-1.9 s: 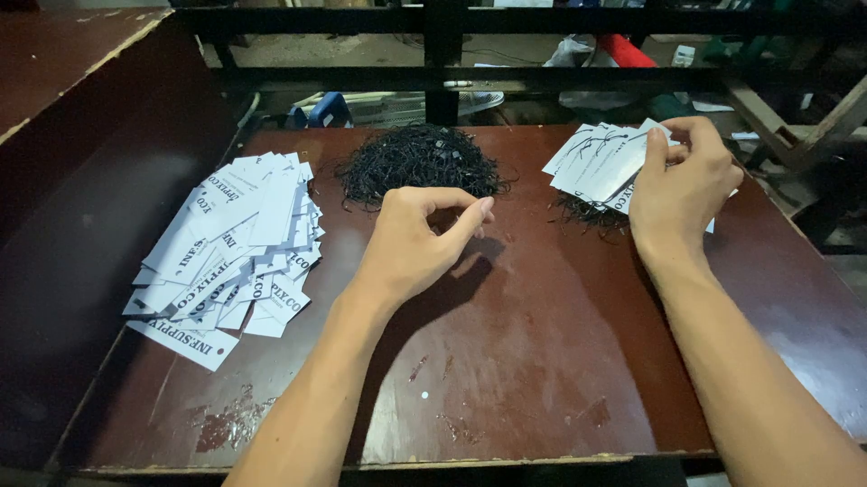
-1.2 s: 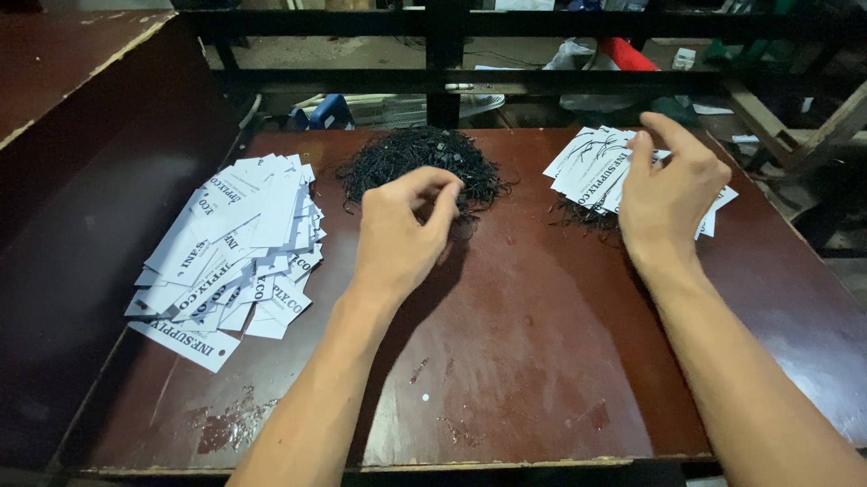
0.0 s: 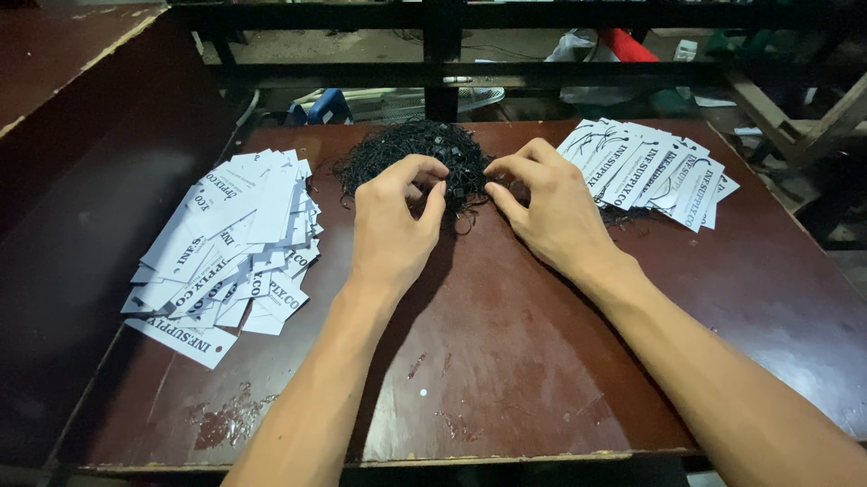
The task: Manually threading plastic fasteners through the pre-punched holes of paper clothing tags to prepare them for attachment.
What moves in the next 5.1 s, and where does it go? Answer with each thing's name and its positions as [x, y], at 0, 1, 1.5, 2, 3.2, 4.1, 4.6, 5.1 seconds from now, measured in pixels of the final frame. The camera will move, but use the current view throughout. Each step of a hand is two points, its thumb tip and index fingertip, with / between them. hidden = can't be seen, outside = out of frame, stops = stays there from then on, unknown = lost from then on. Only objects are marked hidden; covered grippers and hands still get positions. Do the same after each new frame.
white printed paper tag: [271, 206] [271, 206] [271, 206] [271, 206] [275, 172] [387, 151] [448, 183] [458, 192]
black plastic string fastener: [484, 179] [504, 174] [525, 181] [474, 178] [469, 195] [471, 181] [477, 166] [481, 168]
left hand: [441, 185]/[442, 169] [426, 164]/[422, 161] [394, 139]/[386, 149] [467, 186]/[461, 174] [294, 190]/[267, 195] [397, 142]/[395, 121] [466, 175]/[468, 158] [469, 178]/[475, 160]
right hand: [492, 190]/[495, 173] [521, 172]/[534, 177] [549, 174]/[563, 191] [496, 165]/[479, 129] [475, 191]/[469, 189] [474, 183]/[471, 182] [485, 170]/[485, 175] [488, 171]/[490, 176]

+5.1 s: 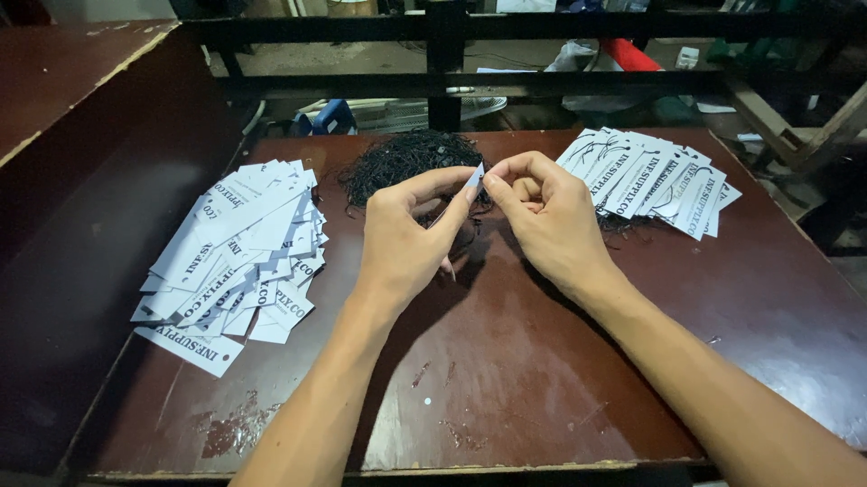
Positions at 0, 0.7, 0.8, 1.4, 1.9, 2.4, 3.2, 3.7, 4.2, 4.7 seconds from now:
white printed paper tag: [462, 203] [455, 231] [453, 231] [456, 226] [484, 208] [516, 156] [652, 166] [664, 185] [667, 189] [670, 194]
black plastic string fastener: [484, 179] [471, 186] [470, 186] [466, 183] [509, 174] [553, 139] [683, 138] [686, 158] hidden hidden
left hand: [472, 189]/[478, 172] [462, 186]/[466, 182] [459, 188]/[465, 186] [436, 173]/[441, 167] [332, 143]/[341, 142] [365, 160]/[371, 160] [499, 236]/[506, 244] [498, 229]/[501, 240] [462, 191]/[461, 186] [407, 180]/[405, 164]
right hand: [491, 182]/[493, 186] [478, 189]/[477, 190] [477, 190]/[476, 190] [488, 189]/[482, 190] [518, 172]/[514, 177] [568, 142]/[555, 145] [706, 133]/[712, 135] [700, 162]/[704, 160] [686, 135]/[688, 130] [476, 212]/[475, 196]

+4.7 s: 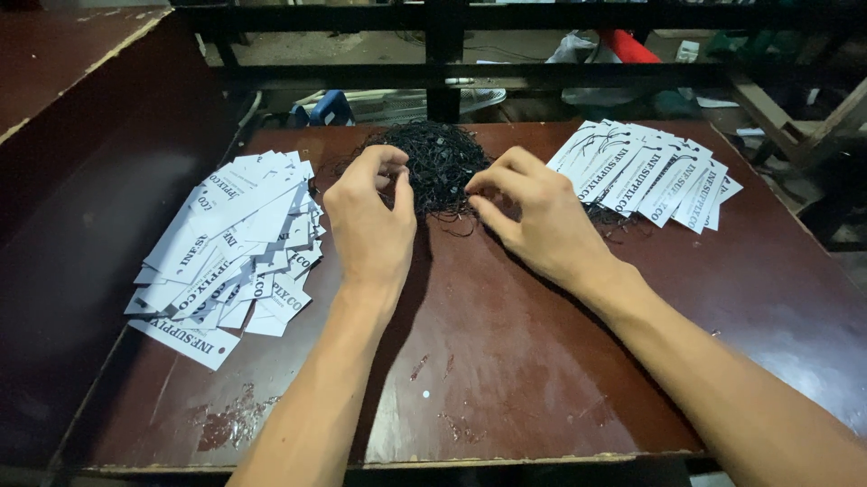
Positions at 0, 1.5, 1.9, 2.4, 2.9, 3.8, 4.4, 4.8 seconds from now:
black plastic string fastener: hidden hidden hidden [450, 230] [480, 173] [477, 187] [481, 195] [464, 181]
left hand: [404, 170]/[402, 154] [441, 184]/[438, 154] [432, 180]/[426, 165] [420, 183]/[427, 166] [467, 187]/[465, 173] [340, 121]/[363, 127] [478, 197]/[474, 183] [459, 184]/[460, 188]
right hand: [475, 203]/[474, 187] [460, 200]/[456, 164] [509, 173]/[505, 160] [456, 239]/[461, 225] [498, 160]/[501, 159] [491, 189]/[485, 175] [493, 163]/[474, 124] [475, 174]/[460, 175]

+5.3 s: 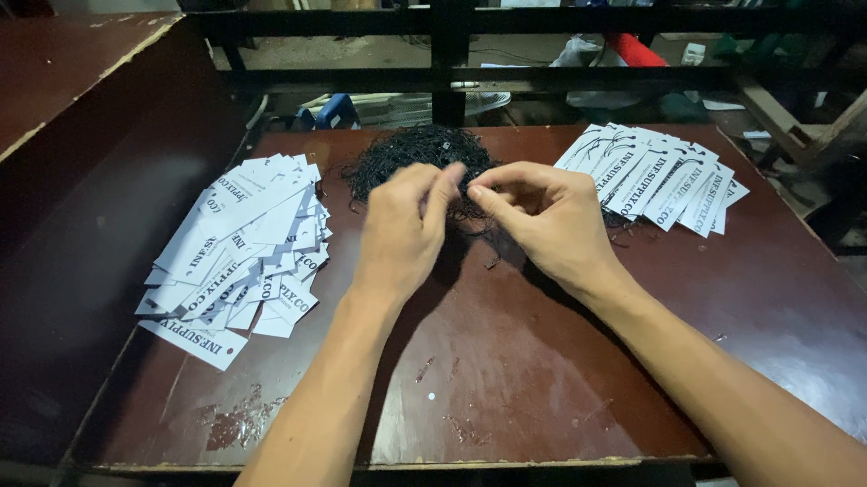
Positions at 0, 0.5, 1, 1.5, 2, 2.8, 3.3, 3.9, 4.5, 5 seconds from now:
white printed paper tag: [252, 207] [252, 207] [252, 180] [270, 168] [431, 168] [472, 207] [470, 206] [463, 206] [467, 190] [508, 227]
black plastic string fastener: [470, 193] [476, 197] [475, 201] [474, 205] [473, 196] [487, 181] [489, 172] [485, 179] [478, 182] [475, 184]
left hand: [451, 173]/[444, 183] [318, 200]/[283, 186] [321, 194]/[314, 198] [303, 134]/[301, 123] [427, 144]/[418, 123] [474, 172]/[475, 169] [471, 175]/[479, 167] [471, 180]/[482, 176] [467, 184]/[471, 182] [464, 182]/[466, 175]
right hand: [480, 193]/[474, 183] [480, 194]/[475, 187] [479, 199]/[475, 195] [479, 202]/[474, 196] [481, 197]/[477, 190] [487, 185]/[486, 180] [495, 176]/[495, 175] [492, 179]/[495, 178] [485, 189]/[486, 185] [487, 194]/[482, 184]

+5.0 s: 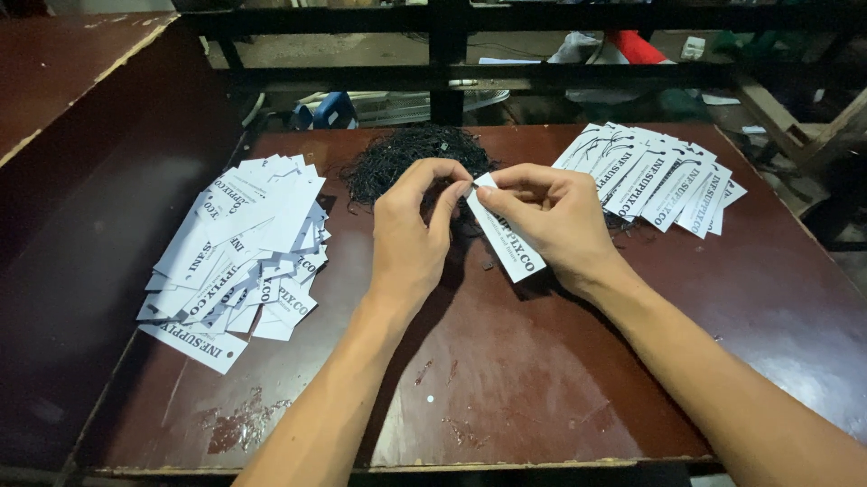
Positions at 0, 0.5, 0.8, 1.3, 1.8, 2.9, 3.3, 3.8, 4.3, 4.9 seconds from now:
white printed paper tag: [505, 230] [517, 211] [545, 184] [557, 179] [591, 121] [657, 190] stops
black plastic string fastener: [473, 187] [501, 165] [536, 143] [551, 135] [629, 109] hidden hidden hidden hidden hidden
left hand: [462, 184]/[464, 178] [373, 143]/[379, 139] [363, 137]/[368, 134] [356, 132]/[363, 132] [465, 186]/[463, 177] [425, 174]/[426, 168] [449, 202]/[438, 176] [446, 202]/[441, 173] [465, 194]/[445, 158] [461, 181]/[469, 173]
right hand: [485, 196]/[480, 186] [511, 171]/[513, 164] [545, 143]/[547, 141] [563, 142]/[567, 140] [627, 116]/[621, 124] [695, 144]/[720, 129] [514, 172]/[510, 160] [480, 192]/[472, 183] [477, 186]/[465, 197] [470, 208]/[462, 202]

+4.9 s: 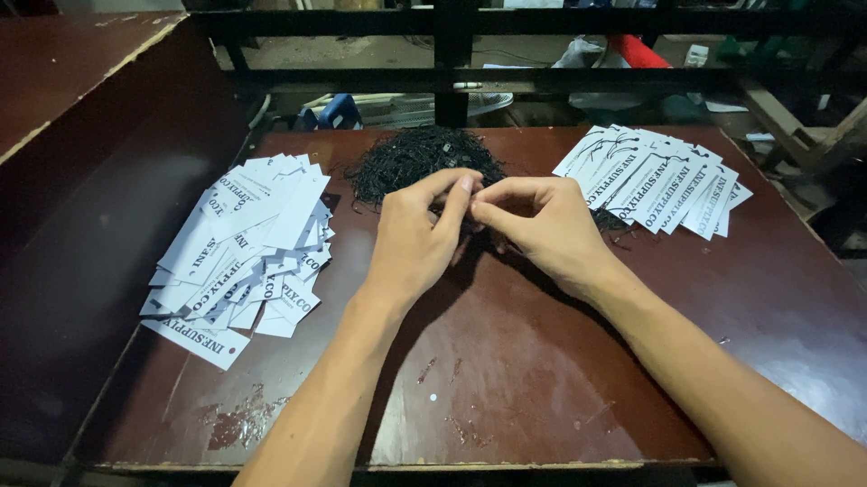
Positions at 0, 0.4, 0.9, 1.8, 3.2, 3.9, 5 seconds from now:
white printed paper tag: [295, 211] [295, 211] [295, 211] [295, 211] [295, 211] [320, 186] [463, 173]
black plastic string fastener: [473, 198] [464, 189] [468, 182] [484, 170] [487, 185] [481, 198] [484, 191]
left hand: [467, 181]/[474, 173] [444, 155]/[458, 140] [404, 156]/[402, 145] [469, 180]/[470, 161] [356, 187]/[351, 170] [332, 199]/[323, 192] [442, 169]/[457, 140]
right hand: [475, 208]/[467, 202] [483, 232]/[488, 249] [519, 204]/[533, 228] [497, 167]/[482, 132] [491, 186]/[488, 182] [486, 198]/[481, 194] [488, 194]/[483, 192]

